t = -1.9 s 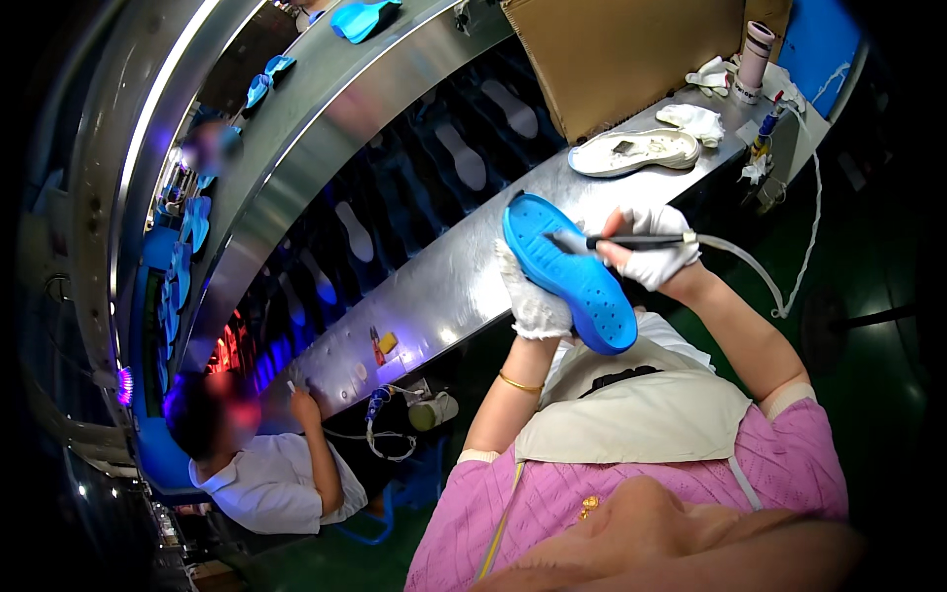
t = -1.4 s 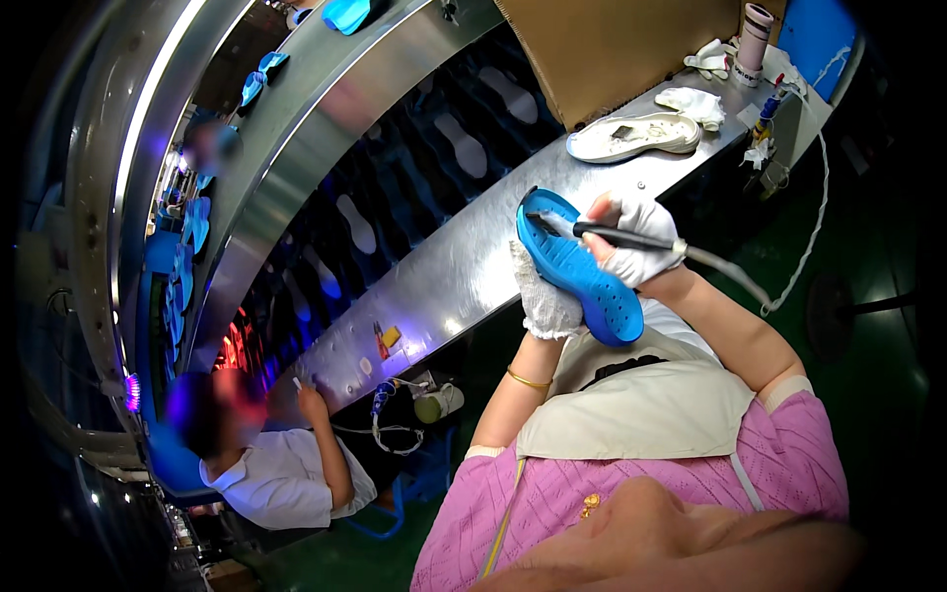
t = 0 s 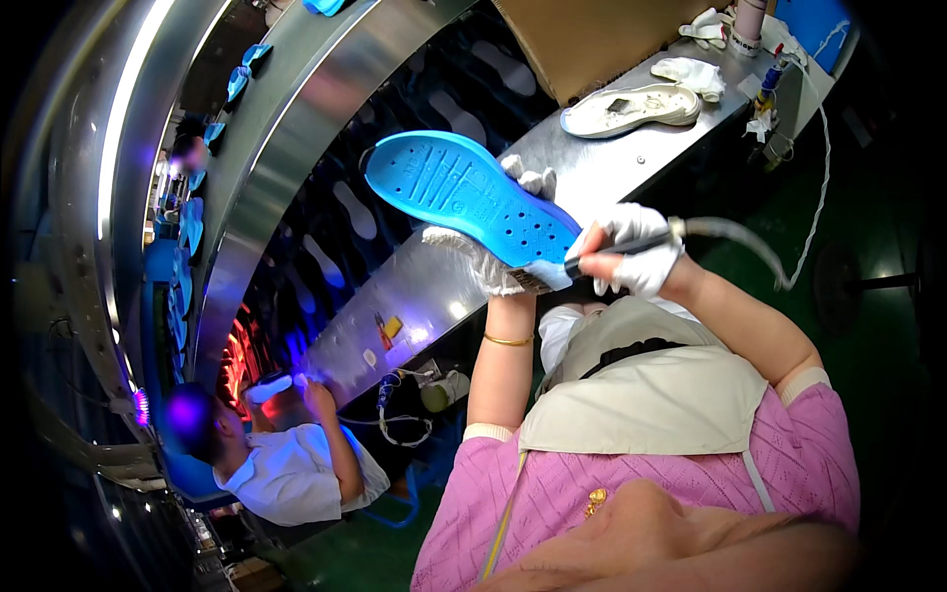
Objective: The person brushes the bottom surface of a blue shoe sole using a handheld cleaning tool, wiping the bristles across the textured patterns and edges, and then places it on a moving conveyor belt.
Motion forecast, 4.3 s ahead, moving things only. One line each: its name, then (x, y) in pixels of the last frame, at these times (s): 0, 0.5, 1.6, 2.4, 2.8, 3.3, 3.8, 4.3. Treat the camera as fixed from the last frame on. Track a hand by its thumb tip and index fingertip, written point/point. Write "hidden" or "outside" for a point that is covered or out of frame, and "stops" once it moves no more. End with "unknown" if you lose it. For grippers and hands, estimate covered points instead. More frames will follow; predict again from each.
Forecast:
black-handled brush with hose: (595, 260) (610, 238) (602, 201) (603, 180) (591, 227) (597, 252) (593, 246) (589, 256)
blue shoe sole: (476, 200) (495, 189) (544, 196) (558, 232) (559, 229) (523, 218) (504, 178) (493, 174)
left hand: (427, 245)/(496, 161) (432, 232)/(521, 153) (525, 151)/(550, 164) (518, 221)/(561, 194) (505, 212)/(548, 187) (467, 215)/(513, 179) (471, 213)/(511, 169) (450, 209)/(488, 161)
right hand: (590, 264)/(591, 255) (605, 254)/(603, 239) (602, 225)/(600, 219) (588, 192)/(596, 177) (584, 238)/(582, 220) (586, 273)/(583, 260) (577, 261)/(581, 253) (580, 269)/(582, 265)

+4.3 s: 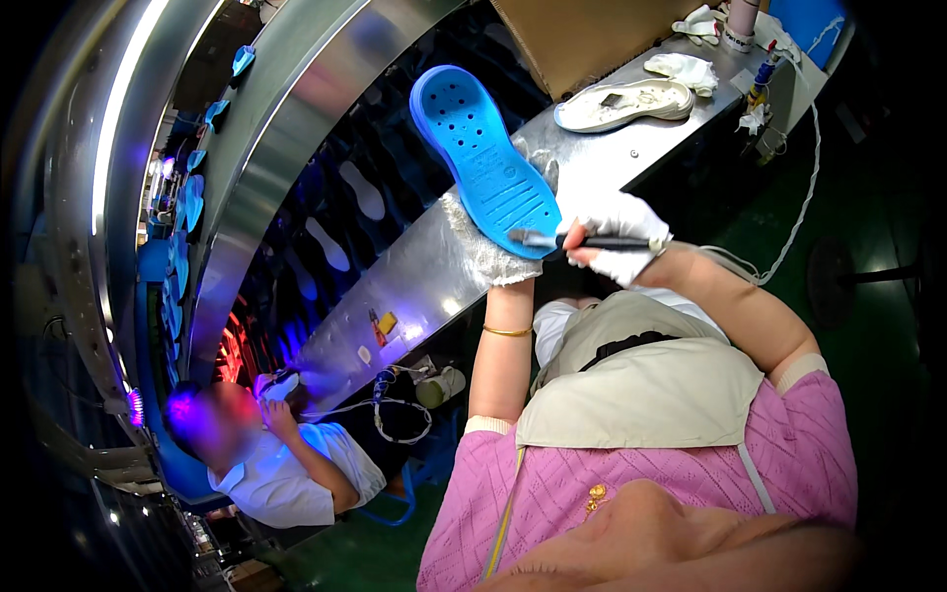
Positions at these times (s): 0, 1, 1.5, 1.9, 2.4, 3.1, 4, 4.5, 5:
black-handled brush with hose: (584, 241) (585, 248) (601, 229) (614, 205) (610, 165) (586, 188) (559, 184) (576, 185) (605, 181)
blue shoe sole: (488, 163) (533, 161) (555, 198) (549, 199) (535, 204) (504, 192) (483, 215) (396, 197) (217, 108)
left hand: (446, 197)/(483, 150) (475, 146)/(539, 142) (518, 173)/(540, 181) (516, 176)/(544, 186) (482, 191)/(559, 194) (447, 202)/(512, 184) (424, 244)/(487, 205) (326, 242)/(377, 169) (201, 137)/(198, 130)
right hand: (576, 254)/(578, 250) (584, 266)/(578, 260) (595, 250)/(587, 248) (603, 238)/(598, 224) (592, 172)/(597, 161) (591, 208)/(584, 197) (549, 210)/(545, 195) (573, 209)/(570, 197) (594, 203)/(598, 188)

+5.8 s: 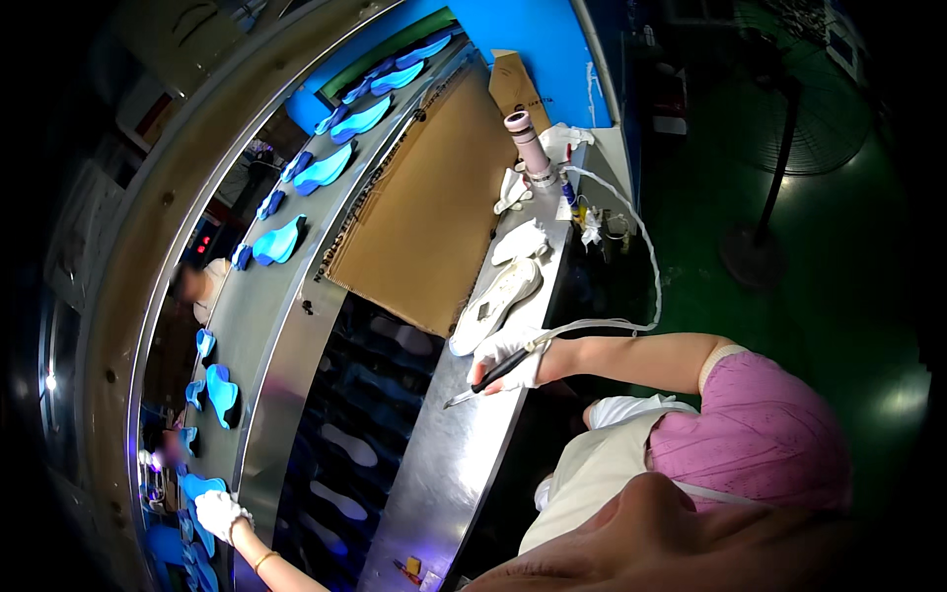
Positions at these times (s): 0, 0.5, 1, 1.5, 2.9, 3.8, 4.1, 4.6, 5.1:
black-handled brush with hose: (496, 371) (502, 371) (514, 376) (482, 404) (525, 426) (507, 452) (500, 432) (503, 424) (482, 397)
blue shoe sole: (204, 493) (275, 517) (501, 487) (502, 450) (492, 445) (406, 463) (402, 444) (435, 413) (442, 416)
left hand: (194, 486)/(196, 483) (233, 495)/(245, 478) (423, 477)/(453, 439) (428, 475)/(442, 429) (463, 465)/(498, 424) (396, 504)/(396, 426) (394, 492)/(410, 410) (402, 401)/(439, 389) (411, 396)/(440, 391)
right hand: (492, 393)/(482, 383) (496, 395)/(491, 385) (505, 399)/(500, 389) (474, 418)/(471, 406) (524, 436)/(519, 429) (507, 460)/(501, 452) (507, 445)/(499, 437) (514, 439)/(504, 439) (496, 418)/(490, 417)

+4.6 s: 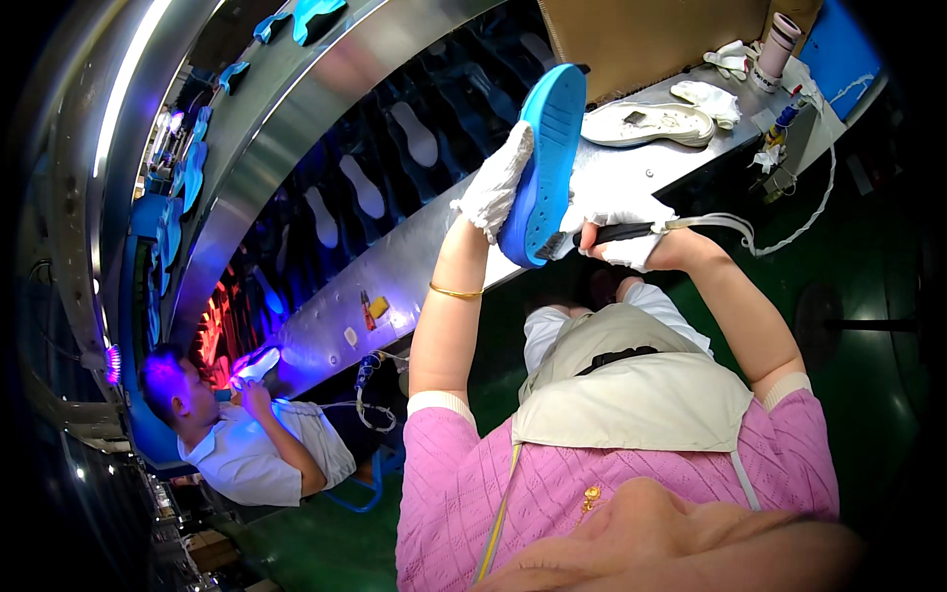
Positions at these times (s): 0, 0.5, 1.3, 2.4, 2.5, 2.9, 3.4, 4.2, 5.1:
black-handled brush with hose: (604, 234) (610, 191) (629, 182) (624, 205) (622, 201) (609, 242) (607, 247) (612, 263) (613, 234)
blue shoe sole: (545, 166) (543, 173) (566, 226) (544, 196) (543, 183) (520, 165) (514, 158) (534, 144) (579, 178)
left hand: (523, 128)/(560, 145) (532, 130)/(556, 147) (526, 212)/(572, 192) (479, 207)/(534, 171) (487, 209)/(535, 174) (470, 206)/(519, 161) (467, 186)/(510, 147) (470, 150)/(536, 134) (540, 156)/(564, 166)
right hand: (600, 257)/(594, 249) (604, 222)/(602, 216) (608, 190)/(618, 179) (604, 216)/(604, 208) (605, 215)/(605, 208) (591, 252)/(592, 244) (593, 266)/(592, 258) (597, 275)/(604, 264) (612, 258)/(605, 247)

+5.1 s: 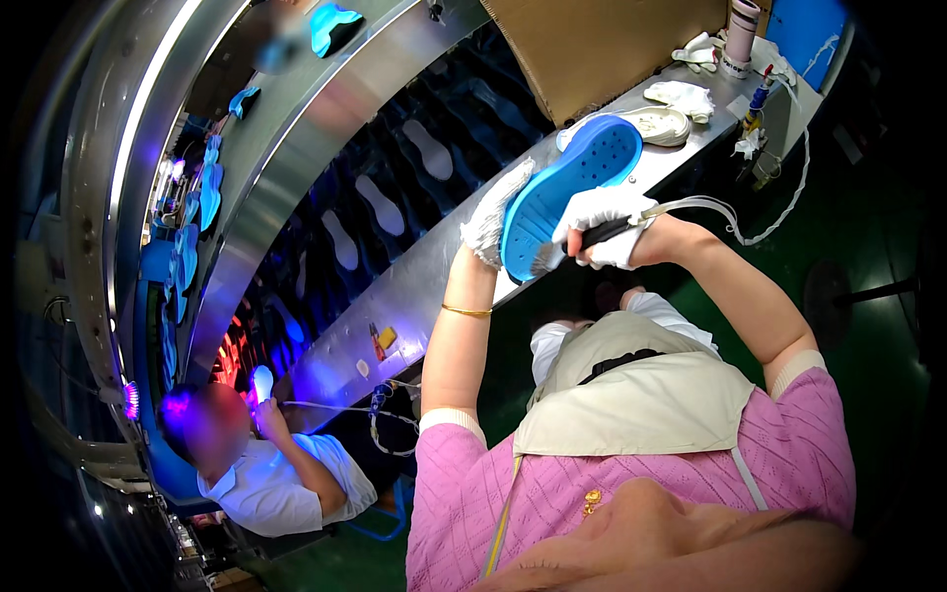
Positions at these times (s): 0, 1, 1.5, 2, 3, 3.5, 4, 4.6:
black-handled brush with hose: (592, 235) (647, 129) (593, 214) (584, 286) (599, 242) (588, 255) (594, 249) (604, 213)
blue shoe sole: (559, 189) (562, 219) (529, 212) (512, 215) (507, 219) (511, 228) (506, 234) (505, 242)
left hand: (521, 173)/(545, 180) (511, 202)/(586, 204) (473, 214)/(532, 195) (457, 222)/(511, 190) (461, 222)/(514, 195) (468, 232)/(518, 204) (463, 242)/(520, 212) (460, 248)/(518, 221)
right hand: (594, 258)/(585, 248) (623, 149)/(623, 145) (580, 243)/(582, 228) (571, 286)/(568, 281) (591, 259)/(597, 246) (581, 269)/(584, 255) (587, 244)/(584, 237) (610, 205)/(612, 201)

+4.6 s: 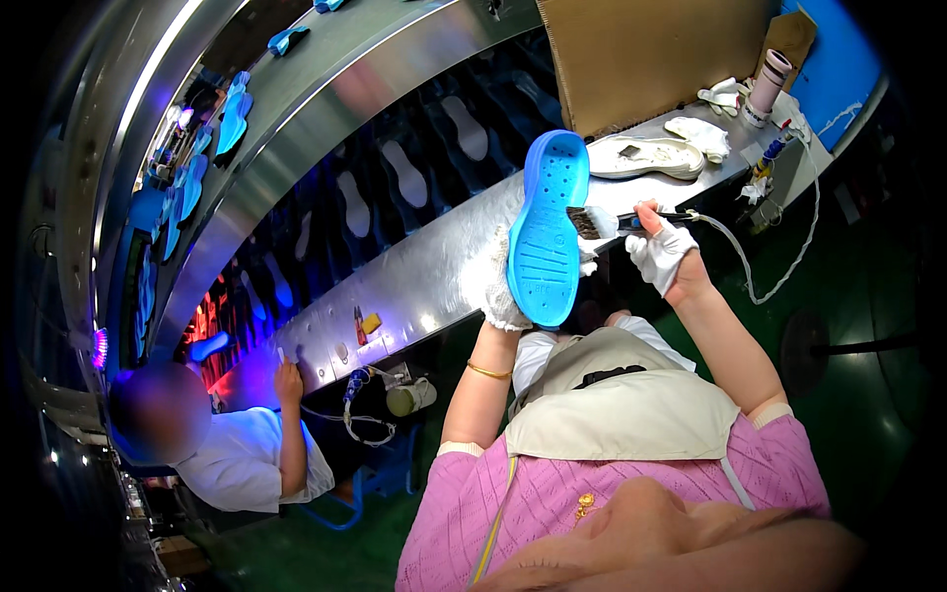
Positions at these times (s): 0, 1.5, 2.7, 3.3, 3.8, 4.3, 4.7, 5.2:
black-handled brush with hose: (636, 221) (609, 255) (609, 229) (598, 282) (622, 294) (605, 277) (603, 269) (607, 266)
blue shoe sole: (546, 228) (325, 22) stops
blue shoe sole: (232, 121) (237, 133) (583, 285) (564, 286) (571, 290) (514, 234) (490, 204) (546, 197)
left hand: (492, 229)/(554, 214) (241, 150)/(225, 146) (503, 253)/(557, 224) (493, 244)/(555, 225) (521, 272)/(578, 262) (463, 245)/(520, 203) (429, 242)/(499, 166) (494, 202)/(557, 173)
right hand: (643, 214)/(645, 211) (607, 282)/(601, 268) (590, 239)/(595, 228) (583, 294)/(581, 278) (610, 303)/(613, 291) (591, 294)/(593, 284) (594, 274)/(596, 271) (600, 292)/(598, 279)

